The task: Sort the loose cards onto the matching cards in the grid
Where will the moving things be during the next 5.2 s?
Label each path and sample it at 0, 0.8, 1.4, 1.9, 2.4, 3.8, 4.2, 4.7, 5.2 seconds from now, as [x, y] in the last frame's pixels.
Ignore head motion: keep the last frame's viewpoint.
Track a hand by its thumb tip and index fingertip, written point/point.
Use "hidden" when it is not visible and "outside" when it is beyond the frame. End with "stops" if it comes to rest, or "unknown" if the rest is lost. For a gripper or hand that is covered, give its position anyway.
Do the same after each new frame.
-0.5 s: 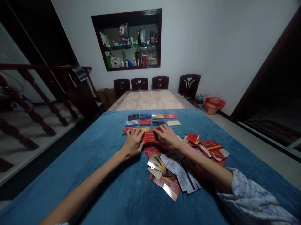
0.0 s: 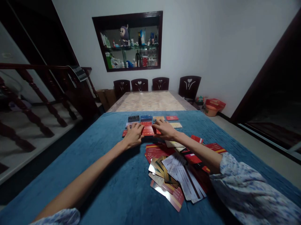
bright red card: [148, 130] [146, 124] stops
left hand: [142, 136]/[145, 128] [140, 128]/[143, 123] [141, 127]/[142, 126] [141, 127]/[142, 127] [140, 127]/[142, 126] [146, 140]/[150, 137] [150, 149]/[153, 148] [150, 153]/[154, 148] [149, 149]/[154, 147]
right hand: [154, 137]/[152, 129] [151, 128]/[151, 124] [150, 128]/[151, 125] [150, 128]/[151, 125] [151, 128]/[151, 125] [161, 136]/[161, 138] [159, 149]/[159, 147] [160, 154]/[158, 149] [160, 151]/[157, 147]

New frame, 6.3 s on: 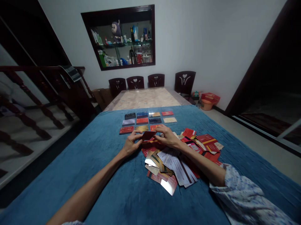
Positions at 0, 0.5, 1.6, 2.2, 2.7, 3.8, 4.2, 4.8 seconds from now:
dark red card with lettering: [149, 135] [150, 133] [147, 138] [147, 137] [145, 136] [129, 129] [126, 129] [126, 131]
left hand: [143, 140]/[146, 137] [144, 140]/[146, 137] [140, 141]/[144, 135] [142, 142]/[144, 133] [141, 143]/[142, 132] [124, 134]/[128, 127] [122, 133]/[126, 127] [121, 135]/[125, 132]
right hand: [154, 136]/[154, 138] [155, 130]/[152, 131] [154, 139]/[149, 133] [155, 141]/[149, 130] [152, 141]/[150, 131] [135, 134]/[136, 128] [132, 134]/[133, 128] [133, 134]/[133, 130]

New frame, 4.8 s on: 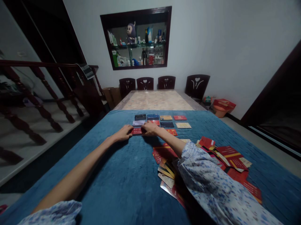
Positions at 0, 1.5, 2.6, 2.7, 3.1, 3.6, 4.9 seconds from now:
cream card: [186, 141] [186, 141] [186, 141] [186, 141] [192, 144] [190, 142] [188, 137]
left hand: [131, 135]/[135, 132] [135, 131]/[136, 133] [170, 139]/[170, 141] [173, 140]/[174, 140] [178, 143]/[176, 143] [178, 144]/[177, 141] [172, 132]/[175, 131]
right hand: [143, 136]/[143, 132] [156, 128]/[155, 129] [186, 138]/[184, 139] [187, 140]/[185, 139] [187, 145]/[185, 141] [187, 145]/[184, 139] [188, 141]/[183, 130]

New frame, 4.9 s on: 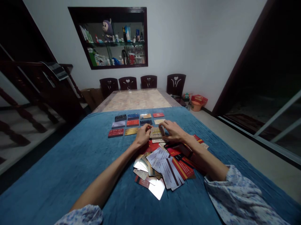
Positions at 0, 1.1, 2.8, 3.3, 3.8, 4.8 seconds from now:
cream card: [157, 133] [161, 123] [160, 120] [161, 120] stops
left hand: [149, 131]/[152, 129] [156, 130]/[157, 124] [155, 125]/[156, 125] unknown
right hand: [163, 136]/[159, 127] [167, 128]/[165, 124] [165, 123]/[164, 123] [165, 123]/[164, 122] [170, 121]/[166, 119] [193, 137]/[190, 137]

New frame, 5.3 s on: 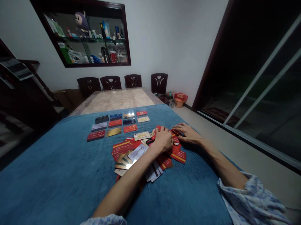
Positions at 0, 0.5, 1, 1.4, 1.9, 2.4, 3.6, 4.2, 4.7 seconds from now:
dark red card with lettering: [174, 135] [174, 135] [174, 138] [173, 137] [171, 134] [172, 134] [171, 133] [170, 132] [166, 134]
left hand: [174, 140]/[170, 138] [174, 141]/[171, 138] [168, 143]/[167, 144] [165, 142]/[164, 144] [162, 135]/[165, 136] [165, 134]/[166, 130] [163, 132]/[165, 130] [163, 136]/[164, 131] [159, 138]/[160, 133]
right hand: [178, 136]/[170, 131] [176, 139]/[171, 135] [176, 143]/[171, 137] [177, 142]/[173, 139] [178, 135]/[173, 132] [176, 137]/[172, 130] [174, 137]/[169, 127] [174, 137]/[170, 128] [170, 138]/[167, 130]

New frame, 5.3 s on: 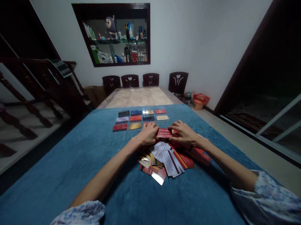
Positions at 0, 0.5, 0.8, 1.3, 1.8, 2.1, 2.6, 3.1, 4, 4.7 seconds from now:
dark red card with lettering: [164, 133] [144, 132] [135, 130] [124, 127] [120, 126] [119, 127] [119, 127] [120, 127] hidden [120, 127]
left hand: [157, 138]/[159, 133] [137, 136]/[141, 131] [130, 135]/[134, 129] [120, 131]/[124, 127] [116, 131]/[120, 126] [115, 132]/[119, 127] [115, 131]/[119, 129] [115, 131]/[119, 125] [129, 126]/[130, 129] [160, 153]/[165, 153]
right hand: [169, 139]/[166, 130] [149, 138]/[149, 130] [141, 136]/[141, 128] [130, 132]/[132, 127] [126, 131]/[127, 126] [125, 132]/[127, 127] [126, 132]/[127, 128] [126, 132]/[127, 127] [143, 125]/[143, 126] [163, 136]/[164, 137]

